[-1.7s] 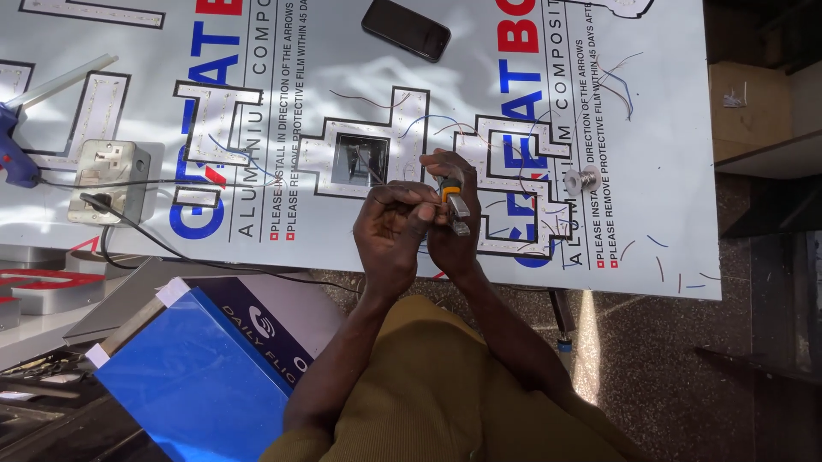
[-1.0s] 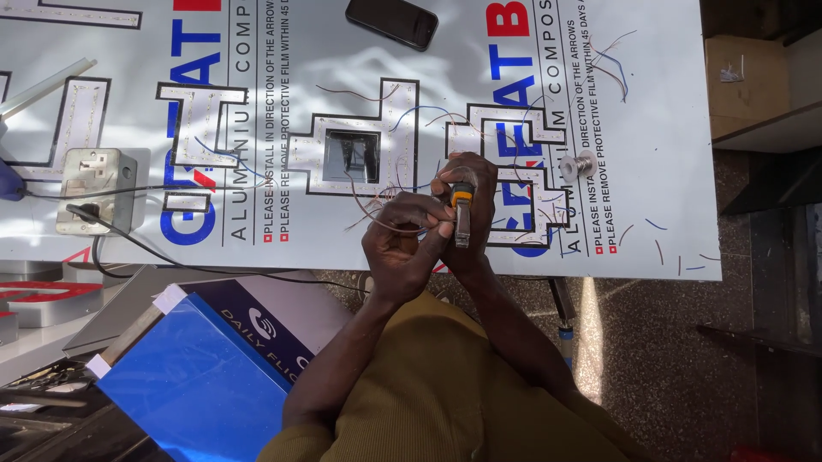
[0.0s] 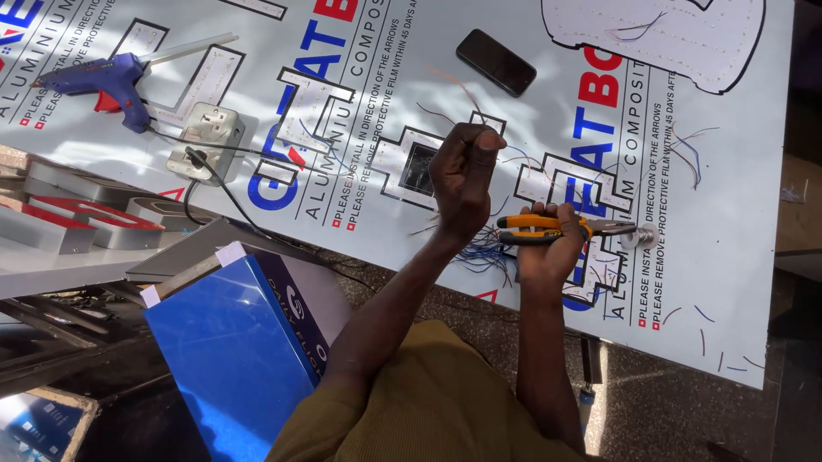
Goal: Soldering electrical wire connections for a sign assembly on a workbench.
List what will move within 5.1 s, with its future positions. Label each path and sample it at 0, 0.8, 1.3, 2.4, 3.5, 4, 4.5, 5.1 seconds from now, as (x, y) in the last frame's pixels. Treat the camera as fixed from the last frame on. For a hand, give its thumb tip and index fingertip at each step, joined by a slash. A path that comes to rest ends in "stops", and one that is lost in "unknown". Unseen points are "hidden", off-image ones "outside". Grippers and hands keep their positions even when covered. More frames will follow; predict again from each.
orange and black pliers: (565, 228) (504, 221) (506, 223) (533, 201) (598, 265) (536, 236) (537, 244) (542, 260)
short brown wire: (470, 100) (474, 200) (475, 205) (450, 67) hidden hidden hidden hidden
short brown wire: (439, 115) (439, 115) (439, 115) hidden (430, 113) (509, 182) (530, 221) (541, 239)
left hand: (484, 135)/(500, 147) (484, 203)/(480, 210) (476, 192)/(473, 210) (455, 90)/(470, 103) (471, 130)/(476, 122) (532, 185)/(535, 171) (550, 227)/(553, 225) (552, 251)/(556, 251)
right hand: (561, 206)/(562, 214) (476, 227)/(478, 203) (486, 215)/(485, 206) (516, 185)/(532, 187) (579, 253)/(591, 231) (506, 231)/(518, 203) (519, 237)/(526, 218) (533, 244)/(536, 223)

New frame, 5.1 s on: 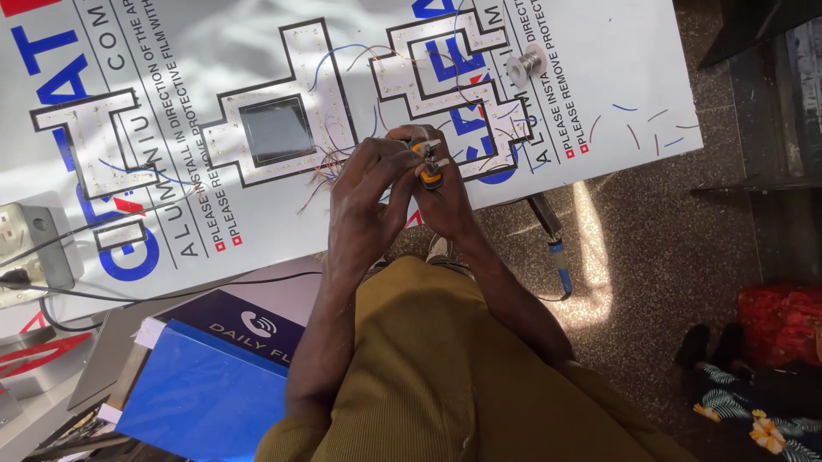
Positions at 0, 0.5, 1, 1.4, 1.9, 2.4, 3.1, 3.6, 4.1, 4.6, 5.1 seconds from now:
orange and black pliers: (429, 167) (422, 179) (386, 190) (350, 177) (328, 182) (395, 135) (379, 123) (378, 112) (380, 146) (356, 166) (328, 161)
short brown wire: (411, 150) (398, 184) (350, 196) (255, 249) (277, 223) (170, 108) (345, 134) (344, 153) (342, 161) (302, 175) (237, 149)
left hand: (418, 164)/(422, 161) (394, 198)/(406, 198) (336, 210)/(338, 204) (315, 232)/(295, 222) (242, 241)/(283, 237) (189, 127)/(232, 134) (344, 145)/(357, 165) (348, 158)/(359, 179) (336, 151)/(354, 152) (301, 177)/(324, 173) (246, 154)/(279, 157)
right hand: (410, 157)/(401, 131) (390, 166)/(396, 150) (343, 194)/(345, 187) (308, 220)/(311, 206) (302, 217)/(311, 216) (363, 143)/(383, 120) (352, 154)/(340, 121) (349, 135)/(343, 118) (351, 169)/(348, 164) (335, 193)/(327, 183) (315, 189)/(310, 171)

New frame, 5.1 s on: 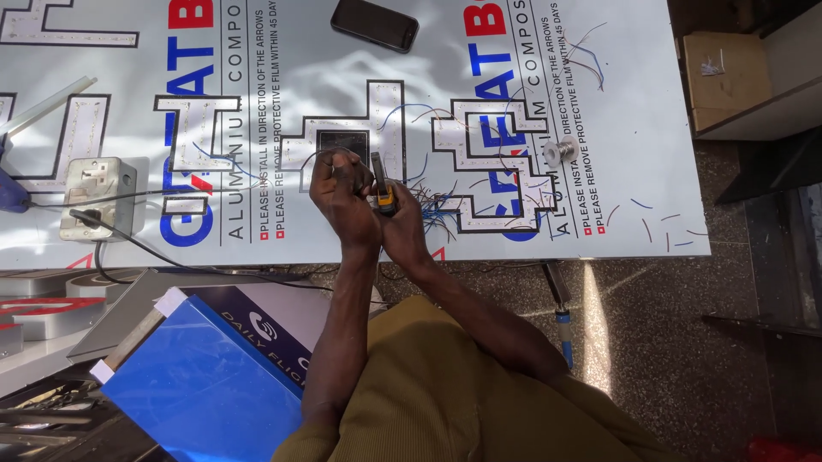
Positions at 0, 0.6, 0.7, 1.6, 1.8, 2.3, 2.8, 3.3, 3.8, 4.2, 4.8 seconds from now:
orange and black pliers: (381, 187) (529, 221) (539, 230) (604, 213) (628, 176) (617, 148) stops
left hand: (335, 152)/(357, 163) (417, 189)/(416, 191) (418, 203)/(416, 196) (438, 205)/(458, 202) (514, 232)/(497, 183) (542, 225)/(527, 189) (608, 231)/(582, 194) (598, 248)/(571, 212) (608, 219)/(579, 183) (692, 250)/(688, 215) (653, 243)/(662, 229)
right hand: (367, 205)/(367, 189) (515, 207)/(531, 204) (523, 217)/(539, 213) (590, 212)/(599, 198) (610, 183)/(630, 166) (588, 181)/(594, 160) (658, 248)/(654, 234) (641, 257)/(634, 244) (673, 264)/(659, 255) (748, 281)/(740, 272) (717, 272)/(706, 262)

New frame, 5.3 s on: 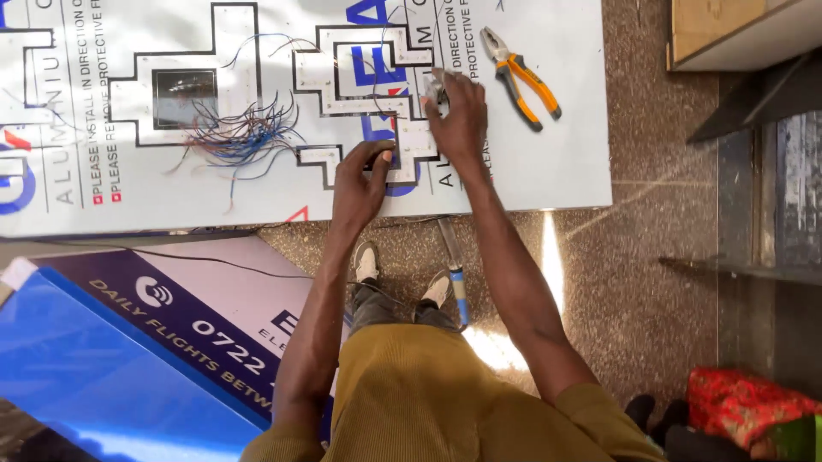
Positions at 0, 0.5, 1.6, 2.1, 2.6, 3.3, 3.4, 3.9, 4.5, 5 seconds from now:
solder wire spool: (437, 87) (378, 183) (301, 131) (334, 128) (318, 145) (331, 142) (326, 141) (288, 134) (220, 118) (261, 129)
bundle of blue and brown wires: (244, 133) (244, 133) (244, 133) (244, 133) (244, 133) (249, 131) (255, 136) (123, 116) (92, 127) (92, 127)
left hand: (389, 151)/(396, 145) (357, 126)/(388, 141) (125, 113)/(153, 96) (255, 130)/(273, 122) (288, 137)/(301, 136) (259, 142)/(251, 133) (267, 147)/(259, 140) (137, 128)/(119, 121) (212, 142)/(213, 132) (257, 162)/(240, 129)
right hand: (428, 99)/(436, 67) (365, 190)/(372, 167) (303, 130)/(308, 112) (335, 117)/(330, 103) (301, 127)/(298, 115) (325, 112)/(322, 121) (318, 111)/(316, 118) (277, 105)/(276, 112) (190, 104)/(202, 119) (235, 105)/(241, 106)

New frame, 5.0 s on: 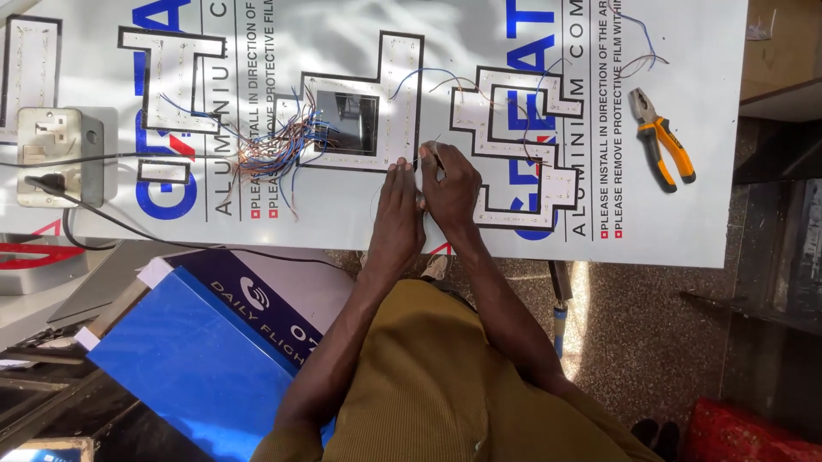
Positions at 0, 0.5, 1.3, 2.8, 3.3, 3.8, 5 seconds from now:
blue-handled soldering iron: (560, 316) (560, 316) (560, 316) (560, 316) (560, 316) (560, 316) (564, 385)
left hand: (422, 198)/(412, 166) (440, 210)/(417, 168) (442, 214)/(408, 157) (291, 208)/(297, 194) (327, 191)/(348, 190) (518, 291)/(533, 284) (570, 408)/(581, 388)
right hand: (423, 147)/(423, 146) (415, 145)/(409, 144) (535, 150)/(527, 141) (297, 212)/(287, 208) (362, 196)/(351, 193) (616, 264)/(608, 255) (602, 371)/(598, 366)

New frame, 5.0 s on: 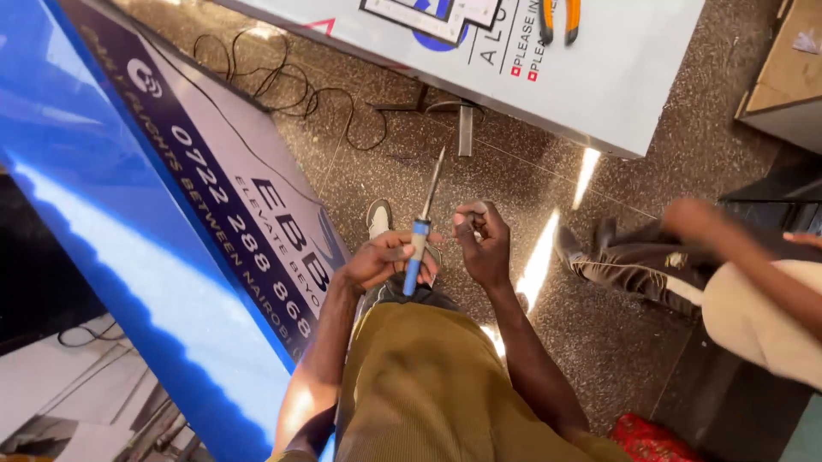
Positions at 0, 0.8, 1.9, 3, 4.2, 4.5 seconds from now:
blue-handled soldering iron: (421, 231) (283, 95) outside outside outside outside
left hand: (414, 247)/(440, 241) (262, 96)/(318, 97) outside outside outside outside
right hand: (459, 214)/(459, 210) (338, 148)/(334, 119) outside outside outside outside

